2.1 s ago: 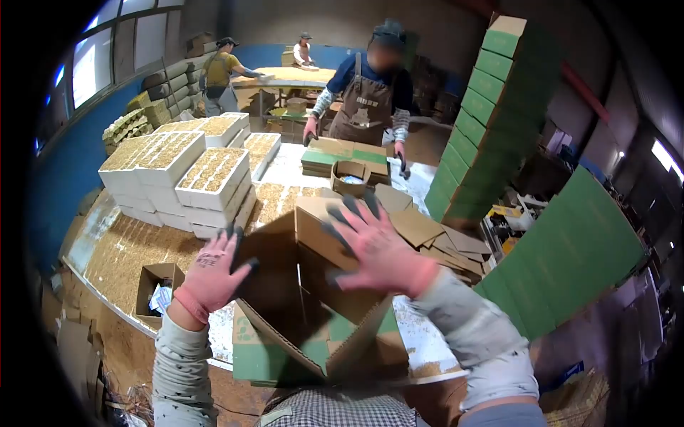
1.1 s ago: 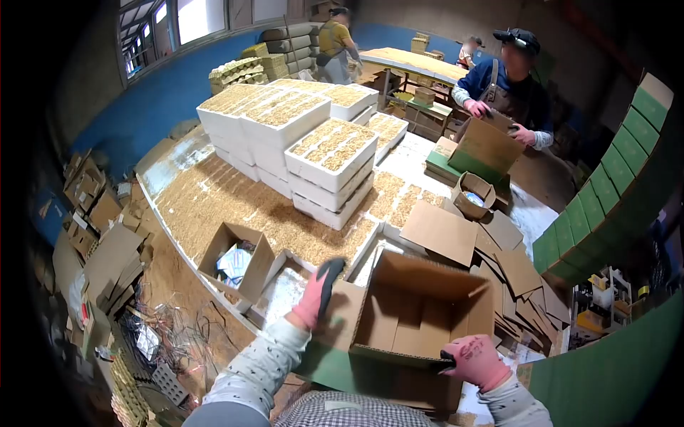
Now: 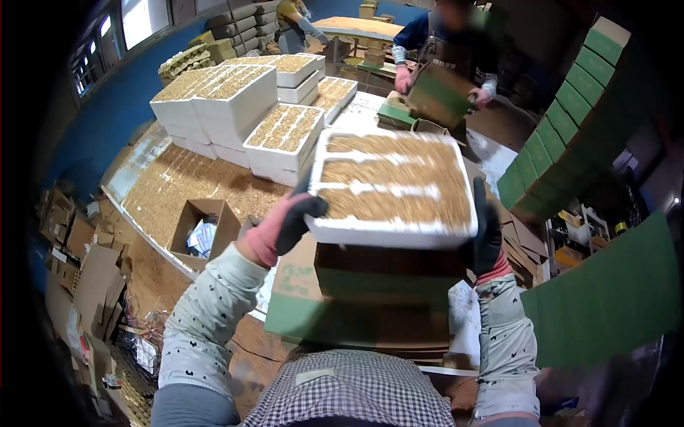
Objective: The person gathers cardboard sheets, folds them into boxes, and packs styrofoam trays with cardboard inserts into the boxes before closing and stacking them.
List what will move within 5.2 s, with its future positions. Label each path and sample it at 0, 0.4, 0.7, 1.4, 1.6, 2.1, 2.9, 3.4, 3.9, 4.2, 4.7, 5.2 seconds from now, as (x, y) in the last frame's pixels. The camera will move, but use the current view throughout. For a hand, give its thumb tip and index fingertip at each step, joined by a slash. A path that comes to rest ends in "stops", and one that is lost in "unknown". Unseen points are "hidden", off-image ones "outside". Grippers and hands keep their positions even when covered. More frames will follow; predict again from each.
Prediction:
green and brown cardboard box: (387, 272) (387, 272) (387, 272) (387, 272) (387, 272) (387, 272) (362, 280) (418, 307) hidden hidden hidden (682, 270)
white foam tray filled with husks: (392, 187) (377, 239) (359, 274) (367, 267) (367, 267) (367, 267) hidden hidden hidden hidden hidden hidden
small printed packet: hidden hidden hidden (221, 204) (374, 244) (402, 267) hidden hidden hidden hidden hidden hidden
brown cardboard sheet: (398, 172) (398, 172) (398, 172) (395, 173) (389, 174) (369, 113) (367, 147) stops
brown cardboard sheet: hidden hidden hidden hidden hidden (436, 204) (352, 272) (391, 296) hidden hidden hidden hidden
left hand: (318, 217)/(321, 199) (324, 257)/(321, 215) (261, 241)/(263, 215) (213, 205)/(210, 194) (340, 273)/(353, 239) (307, 130)/(300, 102) (300, 287)/(289, 223) (376, 306)/(374, 262) (662, 210)/(662, 195) (648, 226)/(641, 215) (644, 211)/(640, 212) (591, 235)/(594, 216)
right hand: (494, 211)/(470, 192) (440, 256)/(438, 235) (414, 292)/(417, 280) (414, 192)/(412, 178) (420, 180)/(418, 178) (479, 195)/(489, 172) (419, 279)/(422, 273) (456, 333)/(475, 313) unknown

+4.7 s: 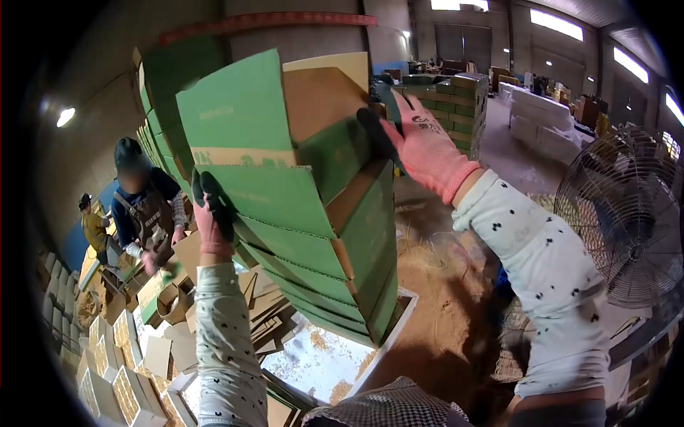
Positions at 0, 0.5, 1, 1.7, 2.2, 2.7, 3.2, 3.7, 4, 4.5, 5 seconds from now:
green and brown cardboard box: (278, 123) (253, 134) (191, 234) stops
green and brown cardboard box: hidden hidden (199, 422) outside outside (164, 420) (161, 413) outside stops
white foam tray filled with husks: (136, 400) (136, 400) (136, 400) (136, 400) (136, 400) (136, 400) (136, 406) (151, 394) (172, 415) outside outside
left hand: (205, 183)/(216, 181) (229, 250)/(220, 233) (192, 414)/(174, 405) outside/(134, 423) (155, 410)/(138, 400) outside (146, 426)/(148, 426) outside/(140, 417) outside unknown
right hand: (373, 131)/(381, 103) (350, 212)/(362, 165) (233, 423)/(214, 397) (175, 426)/(155, 410) (182, 402)/(168, 383) (205, 424)/(199, 412) (199, 420)/(186, 408) (172, 374)/(171, 373) (181, 401)/(180, 391) outside/(197, 421) (228, 316)/(219, 300)

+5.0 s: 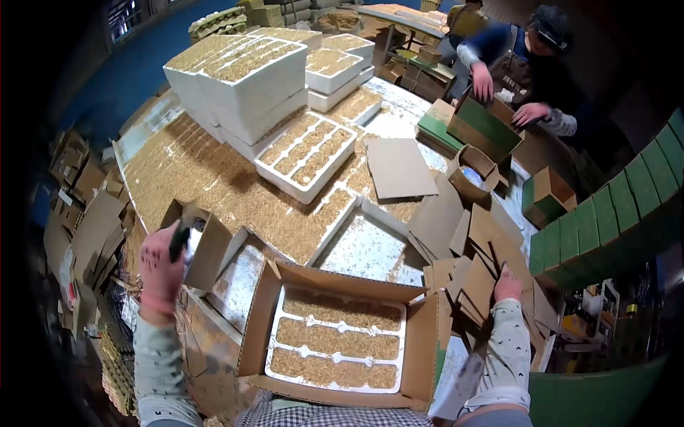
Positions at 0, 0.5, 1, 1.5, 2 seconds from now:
small printed packet: (192, 241) (341, 372) (341, 372) hidden hidden
brown cardboard sheet: (494, 256) (430, 171) (333, 143) (342, 156) (342, 156)
brown cardboard sheet: hidden (548, 212) (490, 289) (326, 356) (338, 344)
left hand: (186, 248)/(188, 234) (380, 343)/(366, 235) (289, 194)/(288, 122) (297, 348)/(312, 334) (292, 362)/(266, 297)
right hand: (494, 278)/(510, 261) (489, 305)/(512, 266) (533, 370)/(550, 340) (374, 378)/(387, 359) (380, 354)/(383, 341)

